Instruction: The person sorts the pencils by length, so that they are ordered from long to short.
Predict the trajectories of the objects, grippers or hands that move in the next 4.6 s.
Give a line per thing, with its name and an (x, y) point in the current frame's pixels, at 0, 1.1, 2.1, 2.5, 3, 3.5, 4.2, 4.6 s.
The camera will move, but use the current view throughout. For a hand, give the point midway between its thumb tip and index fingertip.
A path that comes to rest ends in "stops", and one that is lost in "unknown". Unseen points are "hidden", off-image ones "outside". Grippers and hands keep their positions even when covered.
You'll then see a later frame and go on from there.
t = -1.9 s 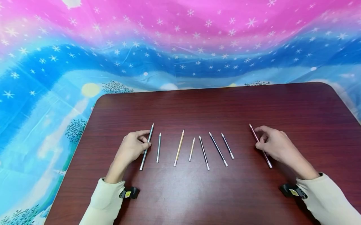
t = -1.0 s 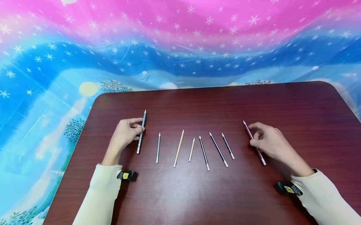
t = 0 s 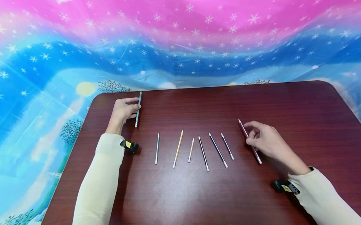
red pencil: (250, 141) (249, 142) (249, 142) (247, 140) (239, 134) (219, 124) (183, 112) (168, 111)
right hand: (248, 134) (247, 135) (247, 135) (245, 132) (238, 126) (218, 117) (181, 106) (167, 104)

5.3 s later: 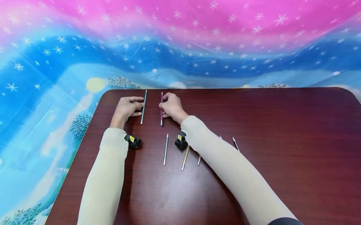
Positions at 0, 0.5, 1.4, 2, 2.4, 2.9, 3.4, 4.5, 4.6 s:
red pencil: (162, 109) (156, 106) (151, 106) stops
right hand: (162, 101) (156, 98) (151, 99) stops

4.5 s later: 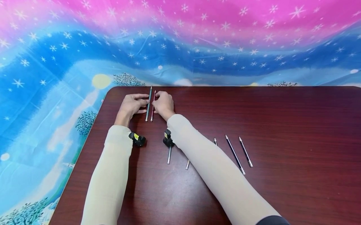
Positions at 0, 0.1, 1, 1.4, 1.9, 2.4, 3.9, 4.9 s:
long yellow pencil: (188, 164) (188, 164) (188, 164) (188, 164) (188, 164) (188, 164) (188, 164) (200, 152)
left hand: (151, 97) (150, 97) (150, 96) (149, 96) (148, 95) (168, 111) (199, 147) (202, 149)
right hand: (155, 98) (155, 98) (155, 99) (157, 100) (173, 98) (203, 106) (234, 150) (230, 152)

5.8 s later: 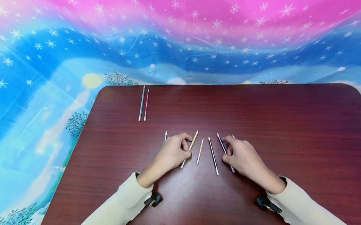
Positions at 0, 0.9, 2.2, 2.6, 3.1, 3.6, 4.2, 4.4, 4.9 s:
long yellow pencil: (190, 149) (168, 121) (153, 107) stops
long dark blue pencil: (226, 153) (229, 149) (227, 143) stops
left hand: (193, 147) (171, 120) (155, 103) stops

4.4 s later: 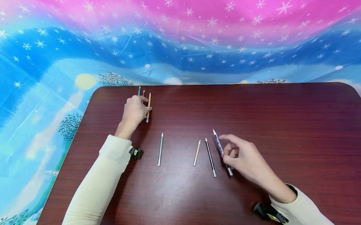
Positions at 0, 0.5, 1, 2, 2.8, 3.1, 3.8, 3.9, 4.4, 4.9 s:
long dark blue pencil: (222, 152) (222, 152) (222, 151) (185, 119) (168, 110) (165, 109) (160, 107) (159, 107) stops
right hand: (223, 148) (223, 148) (223, 147) (186, 114) (169, 107) (166, 106) (161, 102) stops

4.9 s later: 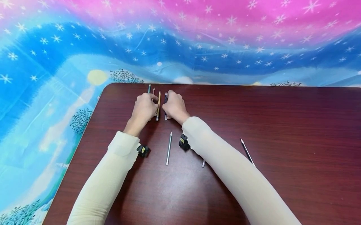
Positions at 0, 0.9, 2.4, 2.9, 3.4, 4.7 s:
long yellow pencil: (159, 106) (159, 106) (159, 105) (159, 105) (159, 105) (160, 94)
left hand: (160, 101) (161, 100) (161, 100) (161, 101) (161, 101) (172, 102)
right hand: (168, 101) (167, 102) (168, 100) (168, 101) (168, 101) (185, 96)

